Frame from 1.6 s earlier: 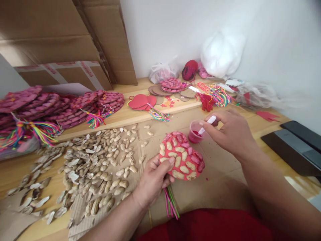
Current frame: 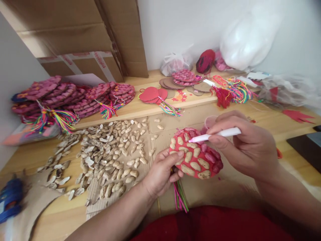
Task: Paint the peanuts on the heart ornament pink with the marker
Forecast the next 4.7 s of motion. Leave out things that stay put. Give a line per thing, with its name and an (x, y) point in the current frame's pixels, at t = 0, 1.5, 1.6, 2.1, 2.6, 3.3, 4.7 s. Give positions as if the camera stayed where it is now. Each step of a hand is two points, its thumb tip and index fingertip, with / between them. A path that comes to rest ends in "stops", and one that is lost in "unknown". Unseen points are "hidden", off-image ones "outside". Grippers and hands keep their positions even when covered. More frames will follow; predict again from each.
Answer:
white marker with pink tip: (215, 135) (215, 133) (216, 135) (220, 132) (222, 132) stops
right hand: (209, 138)/(208, 135) (209, 136)/(209, 134) (210, 136)/(209, 135) (216, 134)/(216, 133) (217, 134)/(218, 132) stops

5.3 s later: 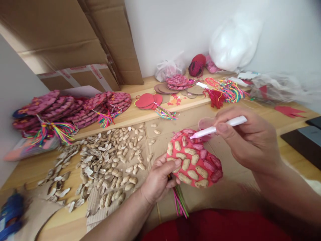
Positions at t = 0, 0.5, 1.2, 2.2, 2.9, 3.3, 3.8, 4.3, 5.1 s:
white marker with pink tip: (218, 128) (217, 130) (214, 135) (234, 116) (217, 124) (216, 124) (217, 124) (216, 126) (222, 133)
right hand: (215, 127)/(215, 128) (215, 129)/(214, 130) (211, 135)/(209, 135) (232, 110)/(232, 113) (210, 121)/(216, 125) (210, 121)/(215, 124) (210, 122)/(215, 124) (209, 124)/(215, 127) (218, 132)/(219, 131)

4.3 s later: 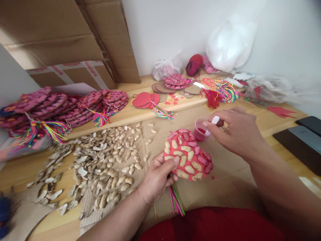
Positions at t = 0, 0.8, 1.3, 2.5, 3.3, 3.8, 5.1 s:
white marker with pink tip: (212, 125) (219, 133) (204, 137) (206, 132) (204, 136) (203, 138) (205, 136)
left hand: (181, 157)/(177, 163) (184, 157)/(181, 163) (184, 157)/(181, 163) (183, 158)/(179, 164) (184, 157)/(180, 163) (184, 157)/(181, 164) (189, 159)/(183, 167)
right hand: (206, 123)/(212, 127) (214, 131)/(216, 130) (200, 138)/(200, 137) (203, 133)/(202, 132) (200, 136)/(199, 135) (197, 141)/(197, 138) (199, 139)/(200, 136)

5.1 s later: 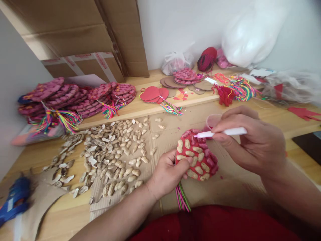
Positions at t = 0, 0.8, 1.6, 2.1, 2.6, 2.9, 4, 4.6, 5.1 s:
white marker with pink tip: (220, 133) (220, 136) (228, 130) (231, 131) (233, 130) (236, 127) (239, 128) (239, 129) (241, 115)
left hand: (200, 156)/(191, 164) (199, 157)/(192, 165) (192, 157)/(187, 163) (192, 157)/(187, 162) (193, 158)/(188, 163) (195, 158)/(189, 165) (197, 159)/(189, 166) (192, 157)/(186, 162) (192, 157)/(185, 162)
right hand: (212, 137)/(214, 134) (213, 137)/(215, 135) (223, 132)/(224, 132) (224, 132)/(226, 133) (226, 131)/(228, 132) (230, 129)/(232, 128) (233, 128)/(236, 129) (231, 131)/(233, 132) (236, 110)/(239, 114)

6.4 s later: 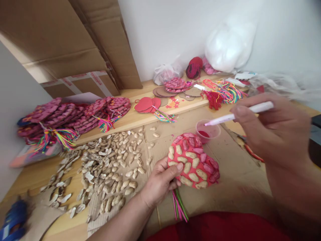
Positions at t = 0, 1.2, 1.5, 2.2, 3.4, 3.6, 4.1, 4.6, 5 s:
white marker with pink tip: (238, 114) (218, 133) (219, 133) (220, 134) (216, 139) (217, 138) (217, 137) (216, 136) (216, 135)
left hand: (185, 164)/(182, 167) (185, 169)/(186, 170) (185, 170)/(186, 172) (185, 171)/(186, 172) (183, 167)/(182, 169) (183, 168)/(182, 170) (181, 167)/(182, 170) (182, 167)/(183, 170) (188, 167)/(186, 170)
right hand: (235, 109)/(235, 110) (214, 135)/(213, 133) (216, 134)/(215, 134) (217, 134)/(217, 135) (208, 141)/(210, 142) (211, 140)/(211, 140) (211, 138)/(212, 139) (213, 137)/(213, 137) (210, 136)/(210, 133)

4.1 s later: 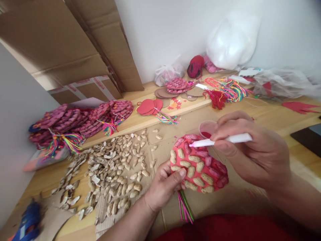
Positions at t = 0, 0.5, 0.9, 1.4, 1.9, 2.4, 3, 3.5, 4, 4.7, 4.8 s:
white marker with pink tip: (220, 141) (220, 139) (219, 138) (209, 146) (208, 148) (205, 149) (230, 123) (215, 128) (214, 128) stops
left hand: (185, 170)/(186, 173) (186, 171)/(187, 173) (191, 170)/(190, 173) (192, 167)/(188, 171) (197, 171)/(194, 168) (196, 168)/(193, 169) (196, 169)/(196, 165) (196, 168)/(193, 172) (198, 169)/(196, 172) (197, 168)/(195, 168) (197, 168)/(195, 168)
right hand: (214, 142)/(216, 143) (216, 141)/(216, 141) (213, 139)/(213, 137) (204, 150)/(202, 148) (203, 152)/(201, 148) (200, 153)/(199, 150) (227, 121)/(227, 119) (210, 126)/(211, 126) (208, 127)/(208, 127) stops

